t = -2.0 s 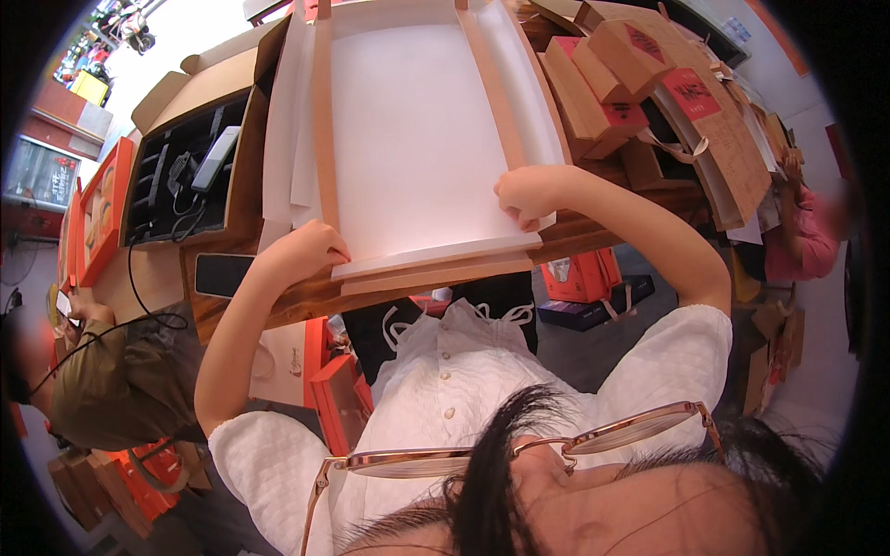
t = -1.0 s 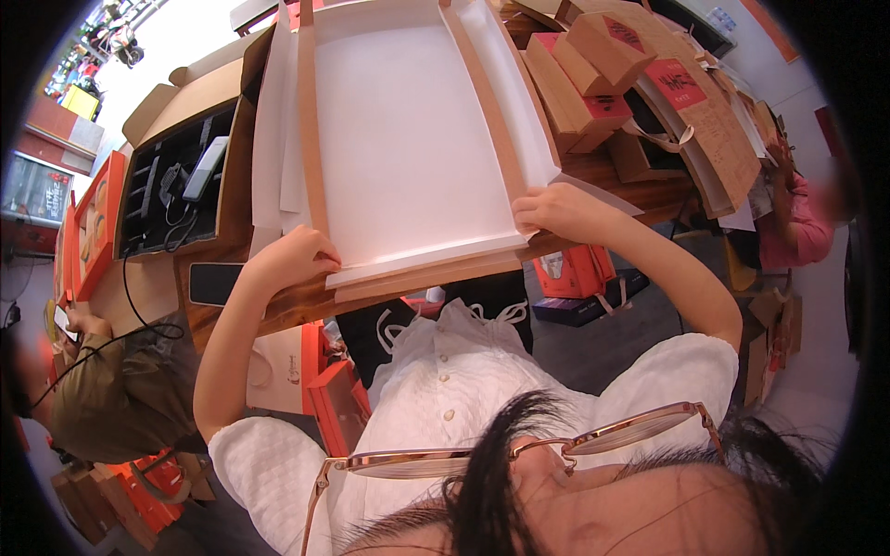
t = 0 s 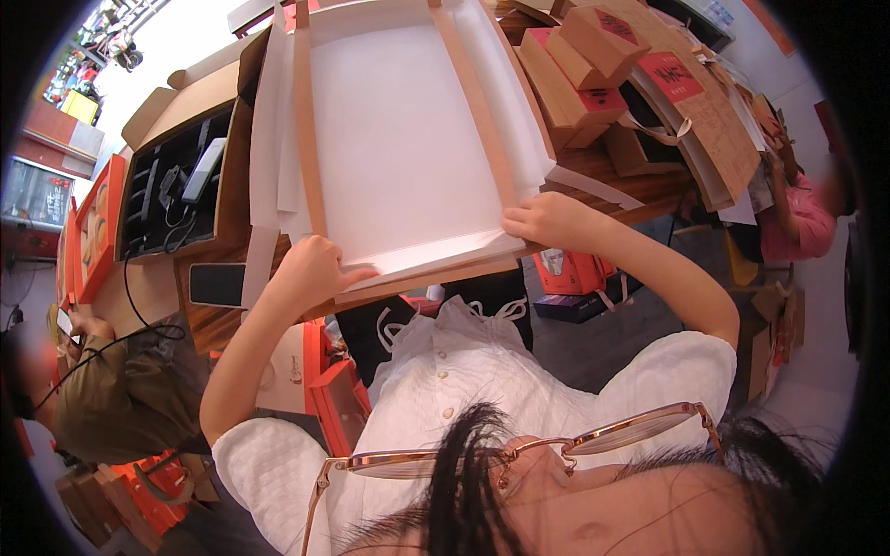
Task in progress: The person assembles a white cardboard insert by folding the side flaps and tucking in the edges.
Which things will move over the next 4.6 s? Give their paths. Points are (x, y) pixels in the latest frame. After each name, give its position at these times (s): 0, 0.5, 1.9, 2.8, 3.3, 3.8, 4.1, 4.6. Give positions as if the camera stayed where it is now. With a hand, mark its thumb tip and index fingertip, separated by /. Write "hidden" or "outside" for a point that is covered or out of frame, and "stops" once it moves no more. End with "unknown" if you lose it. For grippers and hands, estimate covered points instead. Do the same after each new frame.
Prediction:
white cardboard insert with brown edges: (398, 142) (392, 138) (391, 137) (388, 124) (388, 125) (388, 124) (386, 124) (376, 125)
left hand: (371, 280)/(331, 273) (359, 281)/(329, 268) (368, 267)/(345, 260) (388, 274)/(357, 255) (320, 248)/(331, 246) (314, 260)/(317, 256) stops
right hand: (525, 229)/(520, 225) (516, 231)/(510, 227) (471, 247)/(484, 221) (463, 253)/(481, 222) (466, 253)/(483, 222) (467, 253)/(485, 223) (465, 249)/(482, 214) (452, 224)/(482, 218)

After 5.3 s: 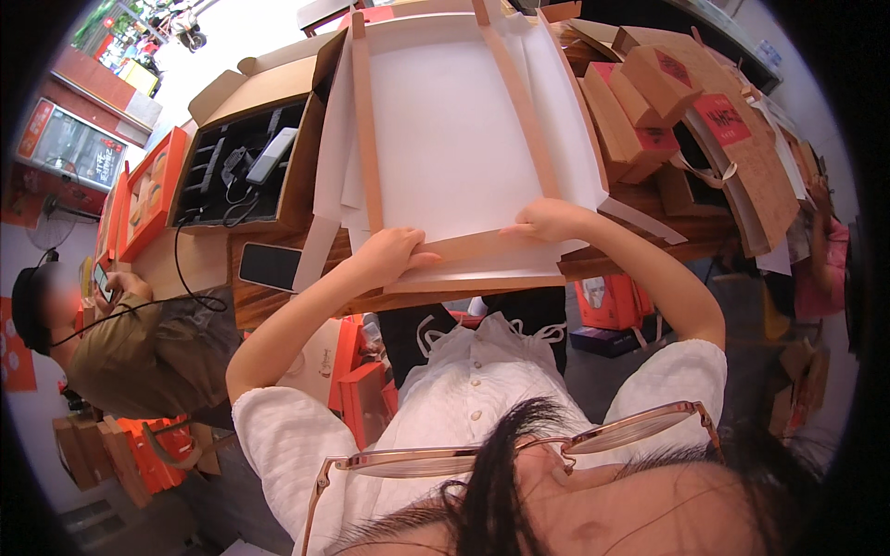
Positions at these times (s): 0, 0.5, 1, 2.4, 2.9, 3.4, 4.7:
left hand: (437, 258)/(413, 252) (437, 252)/(412, 256) (438, 242)/(421, 250) (438, 258)/(450, 233) (439, 264)/(455, 235) (436, 267)/(459, 241) (430, 280)/(455, 256)
right hand: (499, 234)/(534, 238) (501, 233)/(537, 231) (504, 250)/(523, 223) (549, 211)/(539, 210) (555, 222)/(554, 225) (554, 229)/(550, 225) (562, 239)/(547, 240)

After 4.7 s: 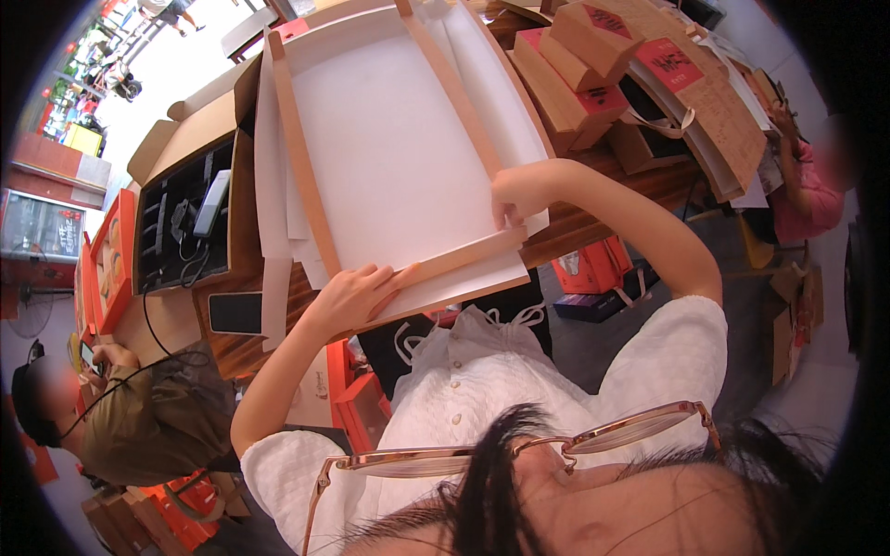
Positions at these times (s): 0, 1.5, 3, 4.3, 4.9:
left hand: (393, 295)/(412, 265) (392, 297)/(411, 264) (394, 278)/(379, 272) (363, 276)/(369, 273) (368, 282)/(371, 275)
right hand: (520, 222)/(504, 227) (509, 227)/(505, 227) (491, 237)/(498, 224) stops

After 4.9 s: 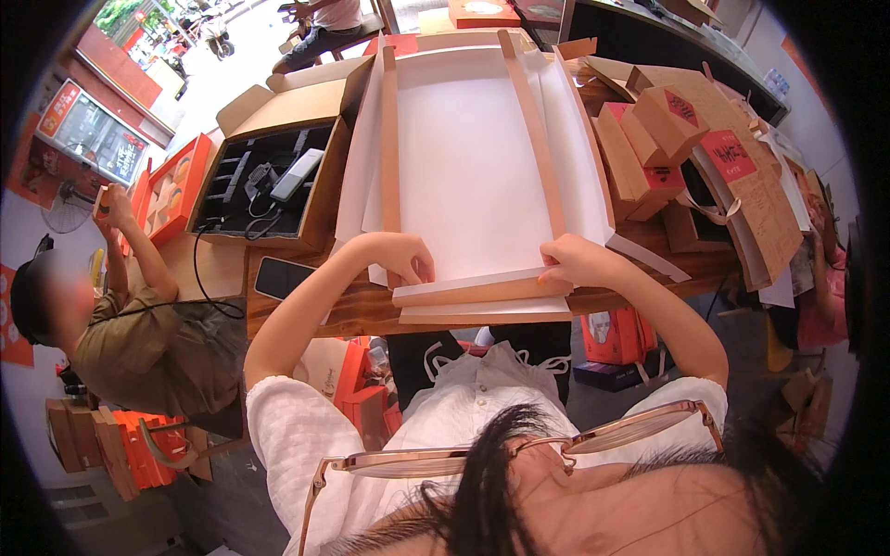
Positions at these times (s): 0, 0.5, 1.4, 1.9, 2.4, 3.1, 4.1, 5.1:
left hand: (421, 291)/(425, 286) (423, 292)/(427, 288) (415, 294)/(417, 289) (416, 292)/(412, 287) (416, 292)/(415, 288) (418, 290)/(420, 289) (424, 288)/(434, 287) (440, 285)/(426, 283)
right hand: (542, 280)/(556, 267) (547, 286)/(560, 273) (555, 297)/(559, 290) (555, 303)/(552, 284) (554, 301)/(554, 283) (552, 294)/(558, 285) (546, 280)/(547, 275) (519, 268)/(537, 270)

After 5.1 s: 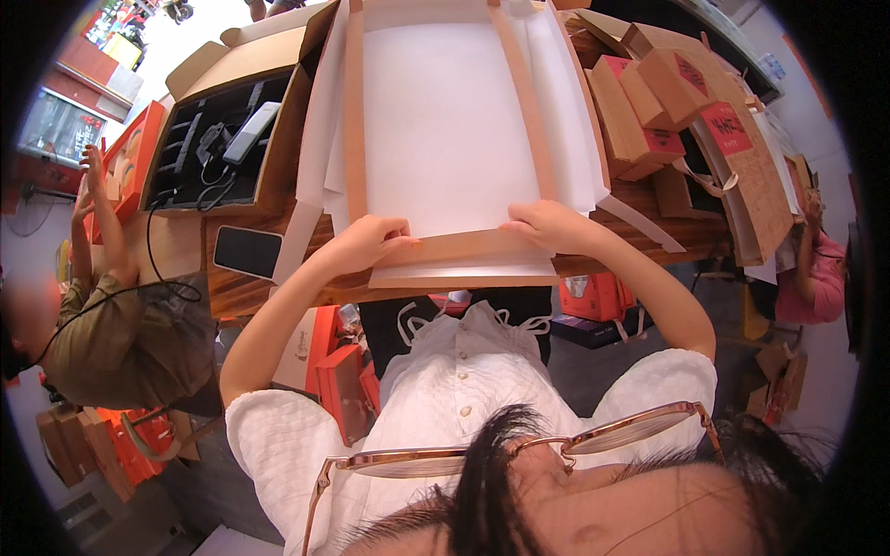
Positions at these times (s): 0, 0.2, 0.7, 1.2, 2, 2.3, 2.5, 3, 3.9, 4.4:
left hand: (415, 245)/(399, 243) (411, 261)/(394, 240) (384, 263)/(385, 238) (403, 253)/(376, 237) (426, 234)/(394, 242) (424, 232)/(402, 238) (426, 232)/(403, 239) (426, 242)/(404, 241) (424, 249)/(405, 237) (422, 265)/(402, 247)
right hand: (503, 226)/(521, 228) (504, 225)/(520, 228) (508, 222)/(519, 225) (501, 219)/(517, 227) (496, 232)/(533, 230) (494, 223)/(531, 227) (495, 220)/(528, 223) (504, 228)/(533, 237) (556, 233)/(541, 231) (557, 241)/(534, 242)

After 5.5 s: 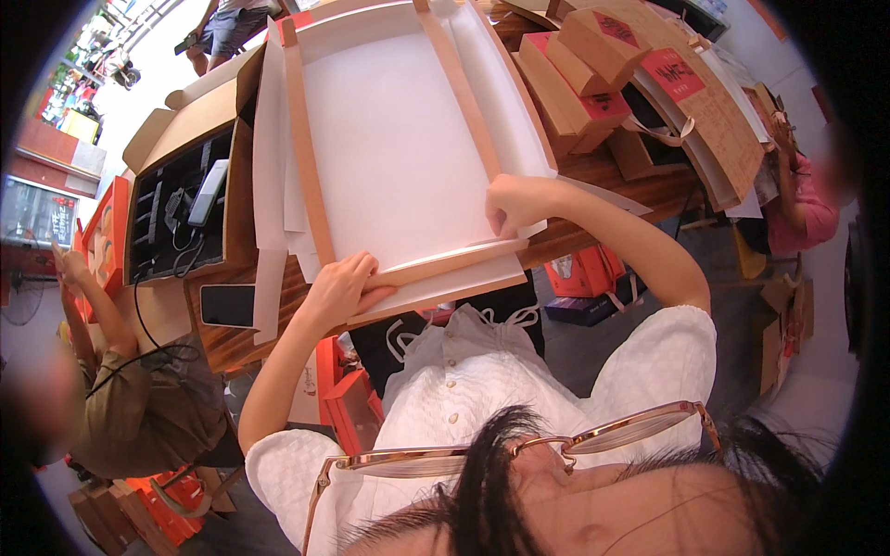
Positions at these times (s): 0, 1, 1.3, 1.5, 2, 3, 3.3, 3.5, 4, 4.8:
left hand: (392, 290)/(369, 277) (370, 257)/(356, 255) (373, 254)/(360, 256) (378, 254)/(367, 263) (375, 253)/(366, 258) (379, 250)/(363, 263) (380, 253)/(365, 267) (393, 258)/(371, 267) (450, 273)/(431, 264) (428, 285)/(436, 271)
right hand: (510, 238)/(502, 234) (491, 226)/(501, 223) (490, 227)/(502, 220) (484, 222)/(491, 215) (454, 232)/(476, 231) (446, 228)/(476, 234) (437, 233)/(474, 238) (438, 234)/(474, 238) (487, 222)/(488, 223) (515, 241)/(503, 242)

